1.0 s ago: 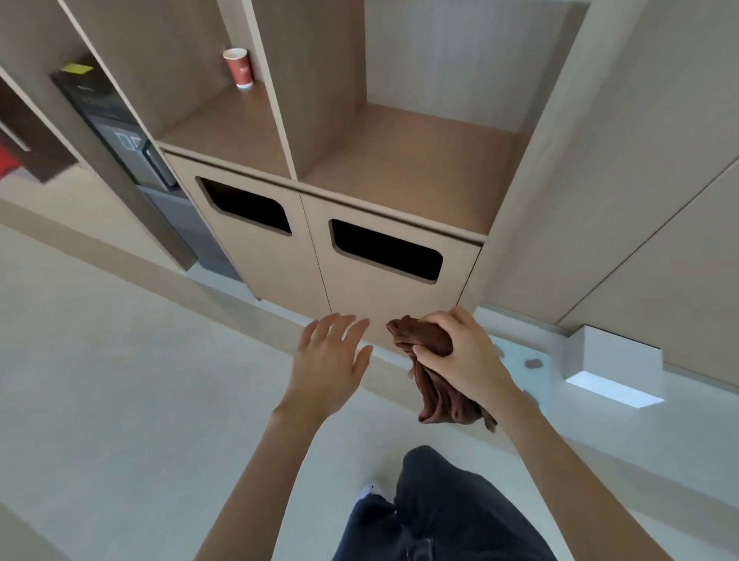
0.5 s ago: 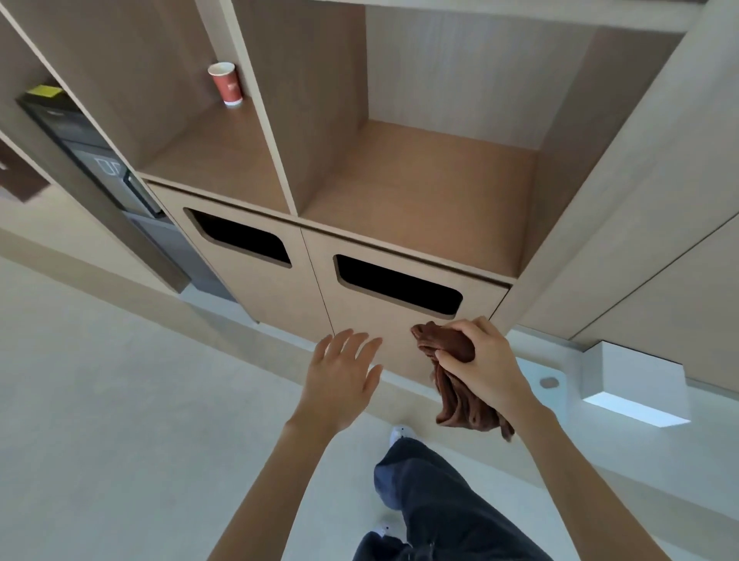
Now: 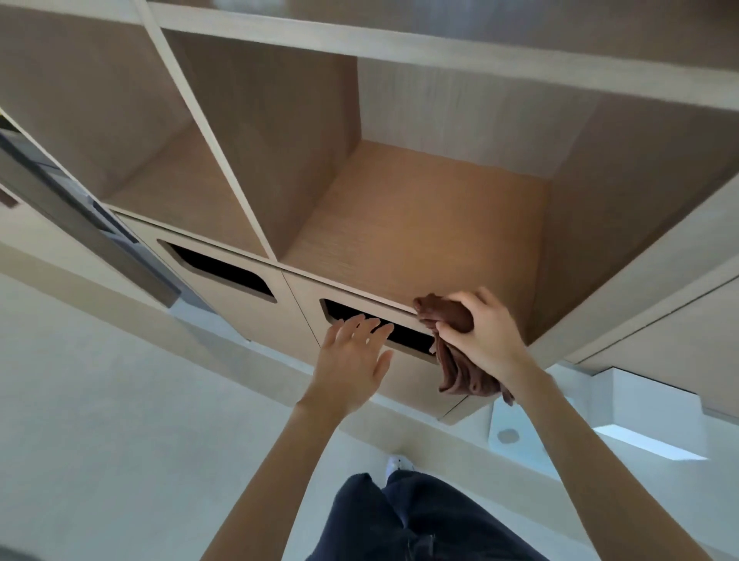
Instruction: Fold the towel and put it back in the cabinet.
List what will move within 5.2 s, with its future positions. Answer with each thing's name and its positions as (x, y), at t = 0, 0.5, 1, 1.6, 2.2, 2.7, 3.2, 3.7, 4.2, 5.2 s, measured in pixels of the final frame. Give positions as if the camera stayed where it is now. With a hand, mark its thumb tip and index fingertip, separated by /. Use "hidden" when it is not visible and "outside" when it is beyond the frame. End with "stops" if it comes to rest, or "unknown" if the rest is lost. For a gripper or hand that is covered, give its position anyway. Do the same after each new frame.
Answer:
brown towel: (457, 350) (454, 296) (454, 292) (432, 294) (428, 295) (421, 260) (411, 261) (410, 257) (411, 268) (400, 258)
left hand: (389, 348)/(388, 319) (411, 309)/(415, 282) (429, 293)/(448, 266) (393, 299)/(413, 282) (413, 262)/(431, 244) (391, 231)/(405, 217) (391, 209)/(401, 192) (364, 260)/(372, 254) (362, 277)/(374, 275) (359, 264)/(381, 239)
right hand: (441, 326)/(441, 303) (481, 290)/(479, 274) (477, 305)/(481, 289) (463, 304)/(465, 288) (459, 287)/(464, 274) (458, 252)/(460, 243) (461, 235)/(460, 228) (392, 283)/(399, 263) (425, 249)/(424, 242) (451, 300)/(442, 298)

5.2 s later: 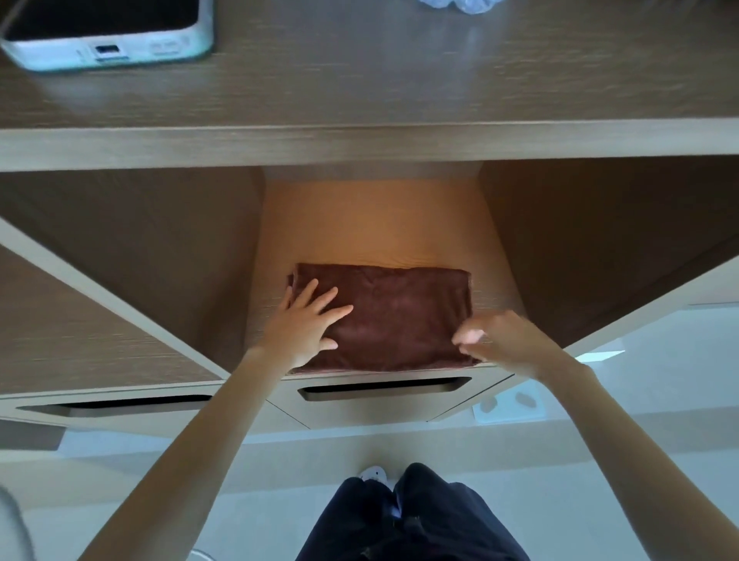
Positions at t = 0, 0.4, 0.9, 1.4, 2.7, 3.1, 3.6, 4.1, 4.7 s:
brown towel: (385, 317) (380, 312) (378, 316) (387, 337) (400, 289) (405, 289) (423, 285) (421, 284) (447, 243)
left hand: (336, 337)/(349, 298) (363, 323)/(356, 297) (366, 339)/(351, 310) (330, 327)/(337, 322) (366, 324)/(378, 311) (352, 285)/(362, 272) (396, 301)/(388, 264) (408, 342)/(406, 298) (446, 302)/(435, 254)
right hand: (462, 346)/(453, 348) (437, 331)/(435, 308) (408, 310)/(396, 285) (421, 350)/(418, 333) (455, 335)/(436, 317) (455, 269)/(444, 265) (465, 271)/(459, 256) (460, 340)/(432, 308) (464, 293)/(460, 263)

